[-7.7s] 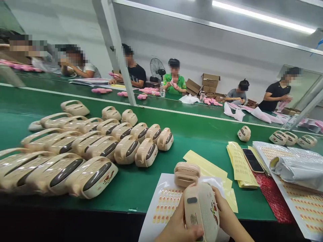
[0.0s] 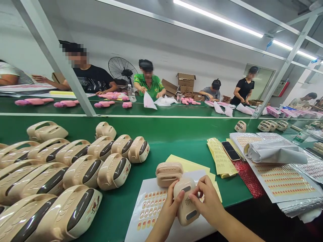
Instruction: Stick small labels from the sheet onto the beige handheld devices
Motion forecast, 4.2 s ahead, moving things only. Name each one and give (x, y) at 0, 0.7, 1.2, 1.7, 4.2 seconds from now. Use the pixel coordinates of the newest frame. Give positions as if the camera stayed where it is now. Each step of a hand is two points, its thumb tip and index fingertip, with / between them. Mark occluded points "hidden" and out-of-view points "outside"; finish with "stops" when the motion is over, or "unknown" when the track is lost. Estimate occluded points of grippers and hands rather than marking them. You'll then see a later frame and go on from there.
beige handheld device: (186, 201) (187, 201) (190, 209) (189, 211) (194, 196)
left hand: (181, 187)/(180, 181) (174, 188)/(181, 182) (176, 212)/(179, 189) (182, 223)/(182, 211) (183, 208)/(179, 212)
right hand: (190, 195)/(193, 198) (201, 194)/(195, 179) unknown

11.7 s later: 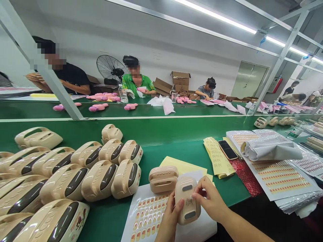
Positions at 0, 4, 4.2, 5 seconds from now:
beige handheld device: (187, 200) hidden (92, 219) (92, 219)
right hand: (194, 190)/(197, 194) (219, 154)/(219, 153) (218, 154)/(218, 153) (195, 196)/(200, 196)

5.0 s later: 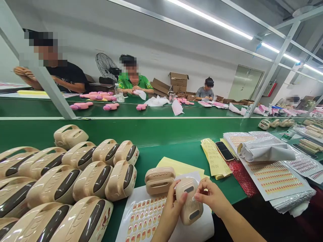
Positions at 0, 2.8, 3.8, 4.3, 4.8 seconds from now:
beige handheld device: (189, 200) hidden outside outside outside
right hand: (192, 197)/(197, 197) (174, 230)/(170, 232) (157, 238)/outside (155, 236)/(166, 239) (168, 227)/(173, 209)

